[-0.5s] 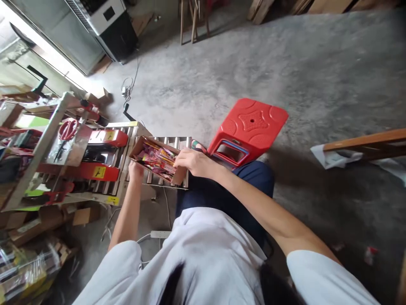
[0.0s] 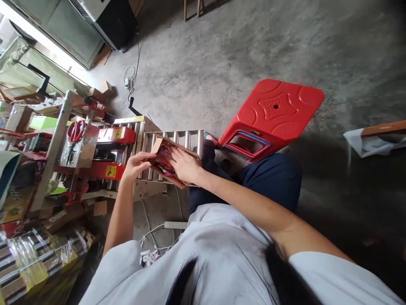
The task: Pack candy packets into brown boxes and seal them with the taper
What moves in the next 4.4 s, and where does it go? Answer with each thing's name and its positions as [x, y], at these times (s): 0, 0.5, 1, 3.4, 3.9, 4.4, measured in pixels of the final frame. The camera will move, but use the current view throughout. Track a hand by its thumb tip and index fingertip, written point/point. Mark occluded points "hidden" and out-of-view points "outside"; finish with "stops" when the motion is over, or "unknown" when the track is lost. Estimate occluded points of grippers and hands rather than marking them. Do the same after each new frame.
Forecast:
brown cardboard box of candy: hidden hidden hidden hidden outside [168, 168]
left hand: [150, 163]/[153, 155] [163, 154]/[154, 140] [158, 151]/[144, 136] [275, 164]/[266, 156] unknown
right hand: [171, 168]/[165, 156] [177, 157]/[161, 151] [175, 178]/[172, 160] unknown

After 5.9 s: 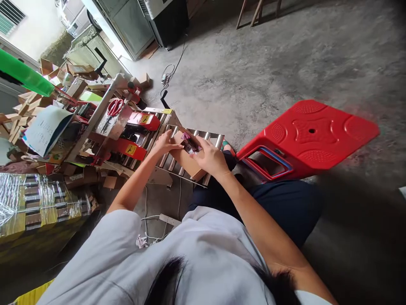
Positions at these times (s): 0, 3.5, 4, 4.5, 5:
brown cardboard box of candy: hidden outside [187, 149] [184, 148] [188, 152]
left hand: [181, 147]/[172, 130] [300, 157]/[327, 184] [167, 143]/[167, 144] [155, 152]/[157, 148] [166, 161]/[174, 148]
right hand: [191, 153]/[193, 136] outside/[373, 288] [211, 157]/[200, 163] [172, 159]/[171, 157] [186, 149]/[178, 145]

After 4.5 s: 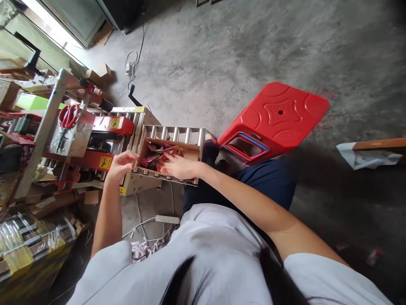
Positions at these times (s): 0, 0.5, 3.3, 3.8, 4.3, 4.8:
brown cardboard box of candy: hidden hidden hidden outside [168, 158] [171, 161]
left hand: [135, 166]/[137, 159] [150, 173]/[155, 154] [295, 191]/[288, 177] [300, 163]/[321, 190] [156, 151]/[152, 147] [154, 168]/[159, 160]
right hand: [156, 169]/[155, 165] [170, 160]/[159, 156] unknown

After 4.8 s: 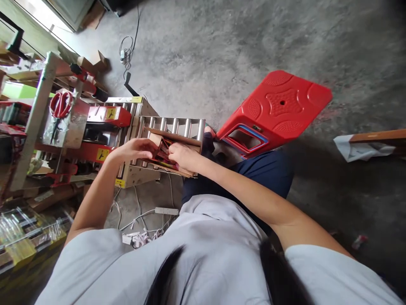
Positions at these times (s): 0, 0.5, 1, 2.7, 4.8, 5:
left hand: [153, 160]/[157, 152] [159, 149]/[152, 142] [162, 150]/[169, 148] [214, 155]/[221, 132] [147, 143]/[165, 139] [153, 142]/[167, 150]
right hand: [172, 159]/[171, 164] [184, 152]/[174, 144] [161, 160]/[169, 150] outside [195, 161]/[192, 168] [197, 154]/[191, 164]

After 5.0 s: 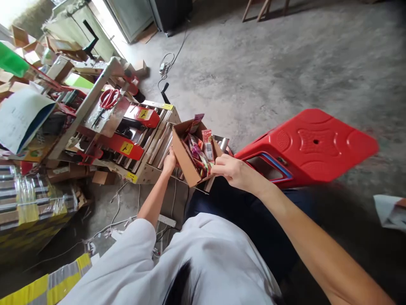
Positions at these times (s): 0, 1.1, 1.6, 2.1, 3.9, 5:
brown cardboard box of candy: [195, 152] [207, 161] [210, 157] [214, 157] hidden hidden
left hand: [174, 146]/[185, 156] [186, 138]/[185, 138] [184, 127]/[185, 127] [179, 128]/[175, 114] [287, 201]/[285, 190] [188, 142]/[192, 146]
right hand: [219, 168]/[210, 176] [191, 157]/[182, 149] [195, 150]/[186, 148] [192, 169]/[195, 151] unknown

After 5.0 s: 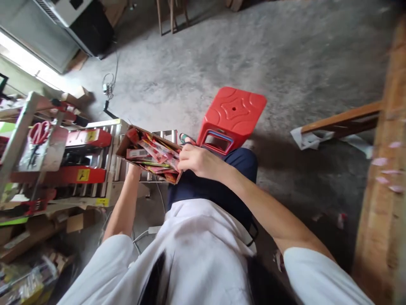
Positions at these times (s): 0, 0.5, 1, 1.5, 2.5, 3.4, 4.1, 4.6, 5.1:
brown cardboard box of candy: [151, 154] [141, 156] [147, 155] [148, 156] [148, 156] hidden hidden hidden hidden
brown cardboard box of candy: hidden hidden hidden hidden hidden hidden outside [285, 174] [130, 155]
left hand: [137, 147]/[146, 149] [122, 154]/[120, 150] [131, 165]/[135, 156] [139, 158]/[118, 136] [176, 167]/[158, 148] [194, 155]/[189, 132] [248, 177]/[242, 171] [232, 143]/[249, 158] unknown
right hand: [182, 163]/[180, 173] [155, 160]/[156, 162] [154, 161]/[154, 161] [146, 154]/[143, 141] [173, 147]/[171, 144] [315, 203]/[306, 194] outside [298, 226]/[278, 233] [162, 154]/[162, 161]

